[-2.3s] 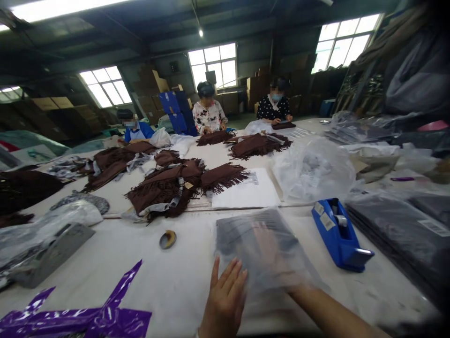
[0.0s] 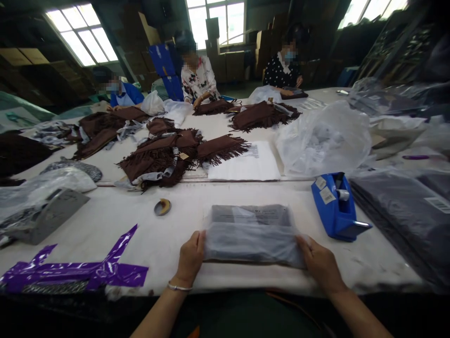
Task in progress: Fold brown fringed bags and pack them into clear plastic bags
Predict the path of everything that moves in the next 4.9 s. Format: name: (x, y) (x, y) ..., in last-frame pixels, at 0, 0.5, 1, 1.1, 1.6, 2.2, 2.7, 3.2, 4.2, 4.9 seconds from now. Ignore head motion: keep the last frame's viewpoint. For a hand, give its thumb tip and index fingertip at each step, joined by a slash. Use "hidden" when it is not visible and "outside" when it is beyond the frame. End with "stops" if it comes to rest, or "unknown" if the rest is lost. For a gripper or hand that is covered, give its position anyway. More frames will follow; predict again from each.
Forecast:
clear plastic bag with folded dark fabric: (252, 235) (251, 239) (253, 237) (250, 235) (253, 235) (250, 233) (246, 237) (247, 236) (238, 230) (238, 240)
strip of clear tape: hidden hidden hidden hidden hidden (367, 228) (258, 219) (257, 219) hidden hidden
left hand: (202, 235)/(203, 242) (242, 234)/(237, 233) (238, 231)/(235, 234) (239, 227)/(235, 230) (242, 227)/(236, 229) (235, 226)/(233, 229) (233, 226)/(232, 229) (240, 236)/(238, 236) unknown

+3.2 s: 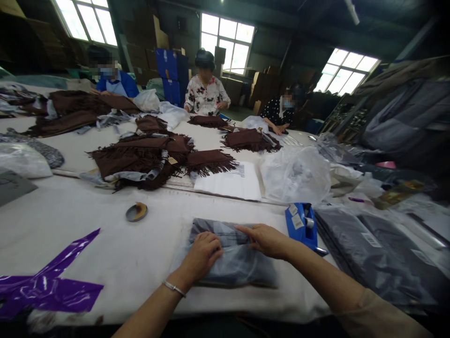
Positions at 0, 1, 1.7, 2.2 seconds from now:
clear plastic bag with folded dark fabric: (229, 253) (224, 246) (220, 257) (217, 256)
right hand: (252, 248)/(237, 226) (248, 222)/(242, 227) (236, 225)/(233, 230) (218, 223)/(218, 230)

